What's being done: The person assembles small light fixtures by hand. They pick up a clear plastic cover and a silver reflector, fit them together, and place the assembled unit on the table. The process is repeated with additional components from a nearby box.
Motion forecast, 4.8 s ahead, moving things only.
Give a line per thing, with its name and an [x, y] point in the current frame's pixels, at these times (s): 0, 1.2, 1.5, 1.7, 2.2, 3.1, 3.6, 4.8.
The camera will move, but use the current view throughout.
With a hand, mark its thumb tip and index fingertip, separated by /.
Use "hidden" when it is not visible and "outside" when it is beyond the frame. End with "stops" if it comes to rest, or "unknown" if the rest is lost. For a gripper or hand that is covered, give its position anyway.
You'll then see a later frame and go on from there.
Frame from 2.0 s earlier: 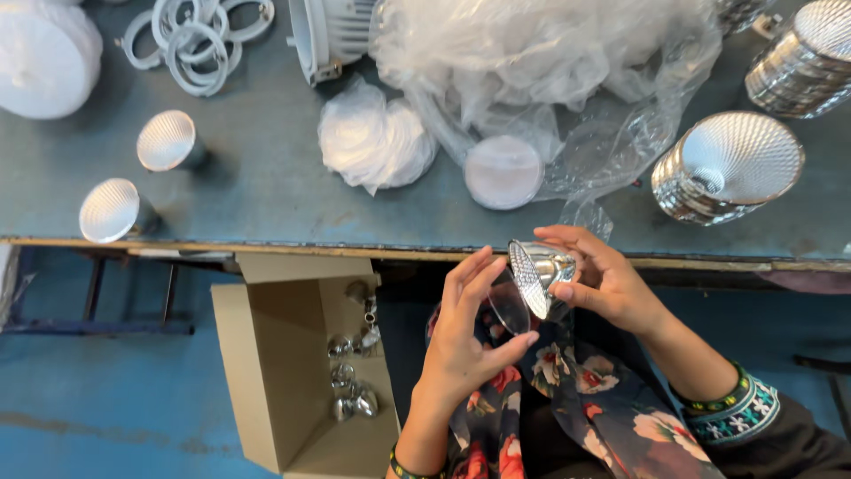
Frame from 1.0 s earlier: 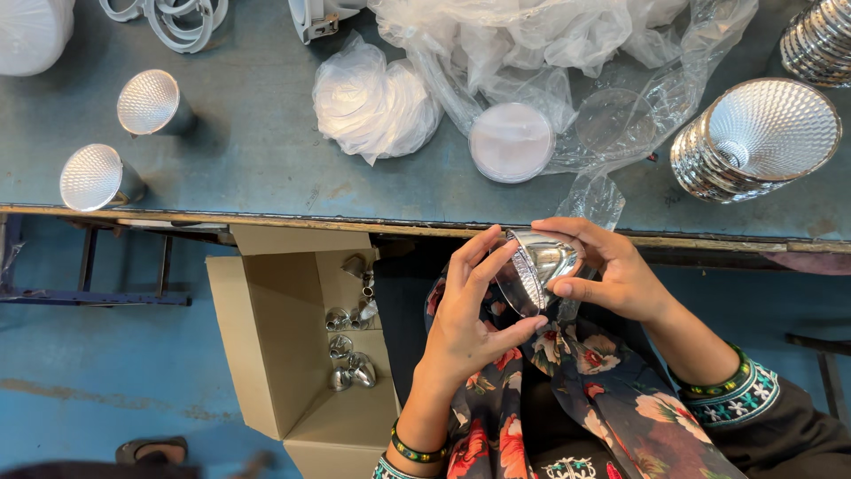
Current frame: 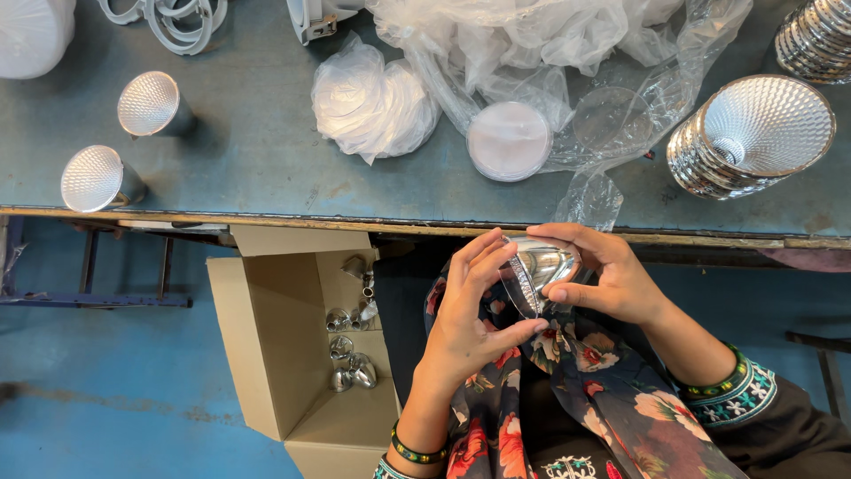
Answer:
silver faceted reflector cup: [541, 269] [561, 273] [530, 265] [546, 249] [576, 266] [597, 268] [586, 275] [496, 282]
clear round plastic cover: [520, 282] [545, 282] [526, 266] [542, 248] [578, 272] [601, 275] [586, 282] [497, 286]
left hand: [544, 327]/[512, 246] [549, 329]/[511, 247] [540, 303]/[525, 243] [554, 287]/[578, 228] [566, 291]/[538, 230] [585, 298]/[550, 223] [568, 290]/[556, 243] [479, 272]/[484, 240]
right hand: [552, 297]/[536, 236] [559, 302]/[532, 236] [540, 299]/[522, 227] [548, 262]/[535, 209] [580, 280]/[570, 224] [613, 263]/[611, 237] [593, 286]/[590, 228] [561, 258]/[541, 228]

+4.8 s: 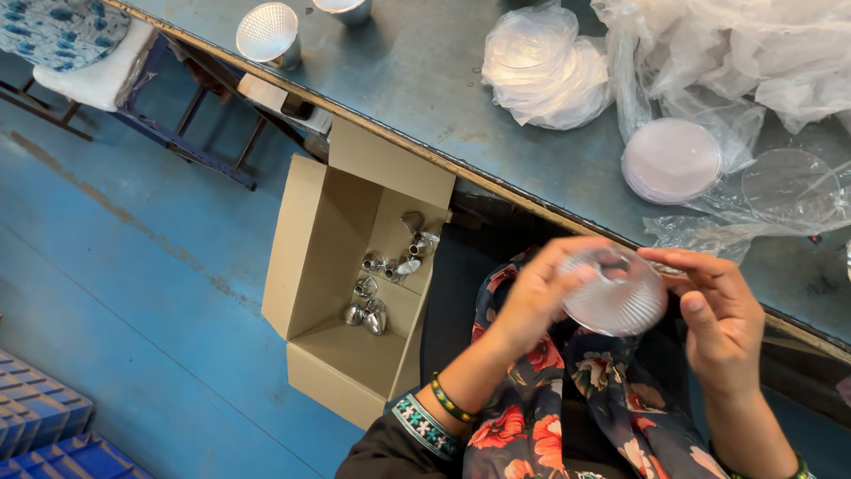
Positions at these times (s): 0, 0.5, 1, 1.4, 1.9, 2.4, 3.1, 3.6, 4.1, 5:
silver faceted reflector cup: [613, 289] [397, 39] [388, 25] [410, 9] [423, 14] stops
clear round plastic cover: [613, 293] [397, 36] [388, 22] [408, 7] [420, 12] stops
clear round plastic cover: hidden hidden hidden hidden hidden hidden [689, 201] [667, 247] [662, 244] [623, 225]
clear plastic wrapping strip: [698, 237] [663, 238] [669, 241] [663, 241] [663, 245] [681, 246] [714, 246] stops
left hand: [584, 274]/[598, 247] [380, 19]/[378, 40] [373, 22]/[370, 39] [441, 35]/[394, 4] [679, 197]/[706, 99] [700, 225]/[751, 111] [693, 261]/[735, 142] [621, 204]/[700, 197] [611, 201]/[688, 188] [597, 234]/[612, 178]
right hand: [688, 295]/[673, 259] [674, 254]/[674, 242] [676, 254]/[674, 243] [673, 257]/[670, 250] [669, 260]/[666, 258] [719, 262]/[730, 222] [768, 274]/[747, 267] [698, 332]/[804, 250] [613, 376]/[639, 339] outside

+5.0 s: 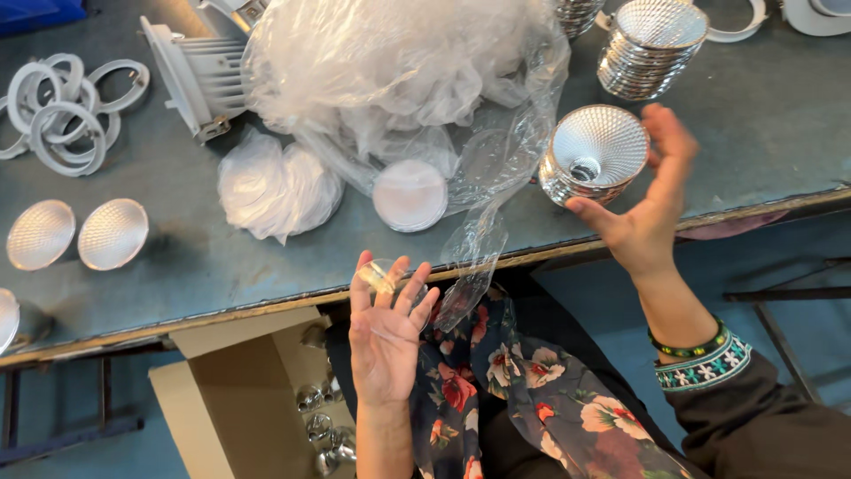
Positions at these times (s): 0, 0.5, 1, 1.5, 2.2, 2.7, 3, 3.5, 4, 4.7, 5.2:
silver faceted reflector cup: [598, 148] [597, 149] [610, 143] [683, 170] [463, 302] [452, 313] [453, 315] [451, 320] [451, 323] [459, 302] [459, 303]
clear round plastic cover: [388, 289] [394, 297] [390, 307] [425, 317] [437, 320] [433, 323] [435, 325] [433, 329] [438, 331] [461, 303] [466, 313]
left hand: [357, 323]/[367, 252] [362, 325]/[372, 259] [355, 321]/[370, 267] [434, 337]/[416, 274] [473, 364]/[421, 288] [471, 365]/[422, 291] [472, 368]/[422, 292] [473, 374]/[422, 301] [472, 373]/[423, 296] [480, 349]/[409, 294] [465, 325]/[434, 277]
right hand: [571, 201]/[663, 123] [571, 195]/[629, 116] [590, 193]/[640, 101] [634, 233]/[736, 123] [481, 339]/[456, 266] [466, 354]/[449, 282] [464, 351]/[451, 296] [462, 353]/[450, 299] [462, 356]/[448, 302] [470, 308]/[459, 265] [470, 313]/[460, 279]

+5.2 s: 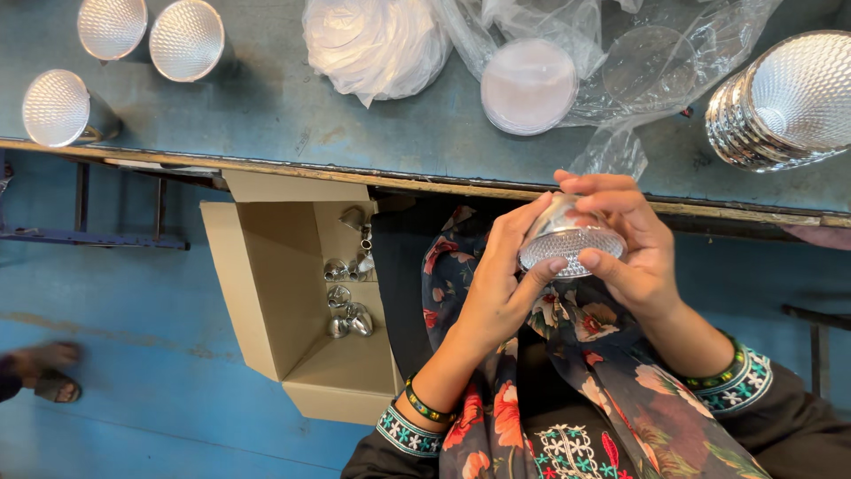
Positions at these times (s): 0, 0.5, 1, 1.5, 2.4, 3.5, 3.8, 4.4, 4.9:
silver faceted reflector cup: [570, 239] [574, 246] [574, 243] [556, 252] [556, 254] [160, 131] [140, 110] [162, 108] [162, 108]
clear round plastic cover: [572, 253] [577, 258] [581, 257] [558, 265] [558, 263] [158, 129] [135, 106] [157, 106] [157, 106]
left hand: [562, 265]/[544, 201] [565, 266]/[553, 206] [569, 276]/[545, 213] [558, 263]/[551, 228] [555, 257]/[546, 224] [161, 131]/[182, 133] [134, 112]/[167, 119] [125, 171]/[121, 168] [366, 125]/[325, 104]
right hand: [580, 254]/[582, 212] [575, 252]/[579, 237] [593, 245]/[589, 231] [574, 262]/[564, 227] [566, 246]/[569, 234] [595, 186]/[591, 163] [588, 183]/[587, 160] [729, 192]/[727, 181] [748, 119]/outside

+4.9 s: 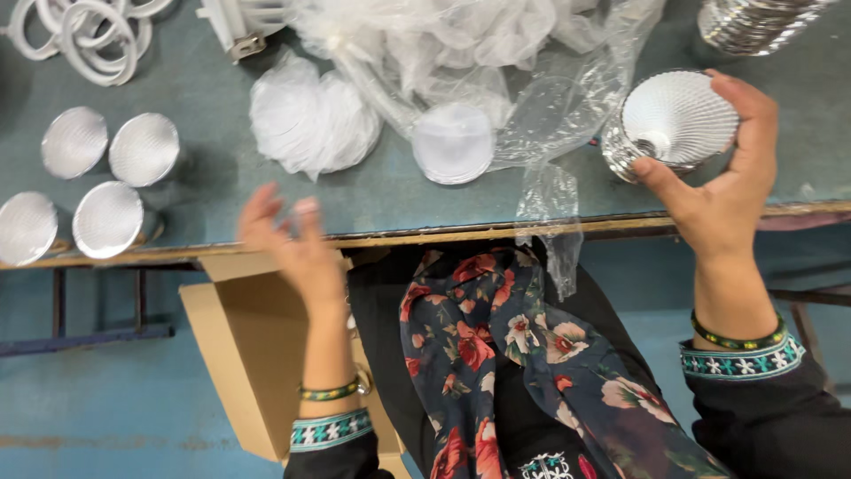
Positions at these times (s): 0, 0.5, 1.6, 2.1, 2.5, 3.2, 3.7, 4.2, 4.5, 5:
silver faceted reflector cup: [678, 120] [690, 125] [707, 213] [663, 230] [646, 237] [531, 321] [525, 328] [501, 317] [495, 302] [501, 302]
clear round plastic cover: hidden hidden [463, 142] [465, 150] [462, 152] [465, 230] [477, 305] [437, 308] [434, 312] [478, 319]
left hand: [310, 204]/[271, 190] [487, 176]/[446, 112] [486, 153]/[451, 102] [486, 177]/[465, 114] [483, 181]/[462, 118] [428, 233]/[441, 168] [454, 333]/[467, 270] [412, 318]/[426, 257] [452, 347]/[418, 266] [503, 367]/[472, 294]
right hand: [628, 159]/[713, 84] [638, 165]/[719, 96] [727, 285]/[753, 165] [670, 295]/[691, 182] [657, 303]/[669, 193] [553, 373]/[515, 282] [577, 349]/[501, 289] [540, 339]/[483, 263] [527, 348]/[483, 252] [526, 347]/[490, 252]

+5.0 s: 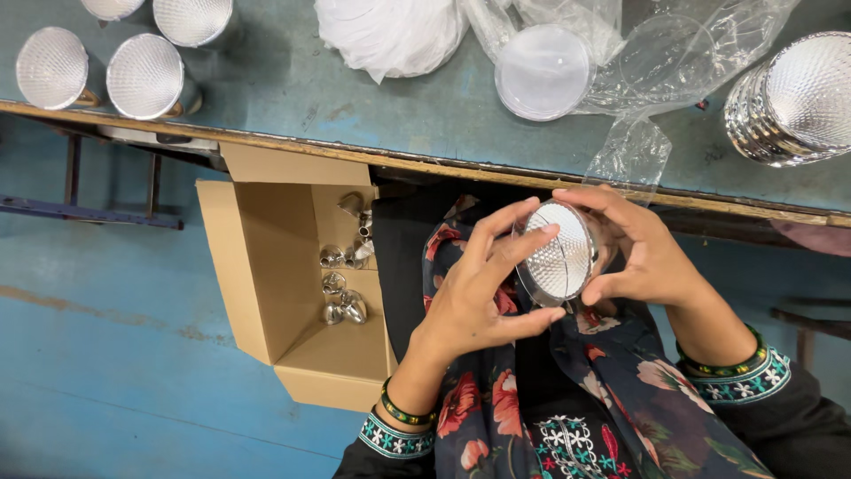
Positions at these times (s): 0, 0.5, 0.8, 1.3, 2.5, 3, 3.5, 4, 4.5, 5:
silver faceted reflector cup: [565, 251] [572, 263] [569, 263] [566, 264] [543, 233] [567, 233] [569, 248] [565, 241] [547, 231] [560, 257]
clear round plastic cover: [547, 261] [558, 266] [557, 265] [556, 266] [541, 234] [567, 234] [572, 261] [570, 254] [547, 236] [562, 263]
left hand: [559, 316]/[550, 232] [572, 318]/[571, 236] [571, 318]/[571, 234] [571, 320]/[567, 234] [554, 280]/[562, 210] [549, 261]/[510, 196] [559, 273]/[545, 201] [557, 268]/[533, 197] [529, 243]/[516, 197] [549, 261]/[542, 220]
right hand: [582, 303]/[560, 198] [607, 283]/[559, 212] [596, 286]/[557, 212] [592, 290]/[559, 211] [562, 275]/[555, 192] [579, 236]/[556, 185] [575, 258]/[567, 236] [579, 244]/[580, 232] [601, 216]/[600, 206] [561, 249]/[560, 226]

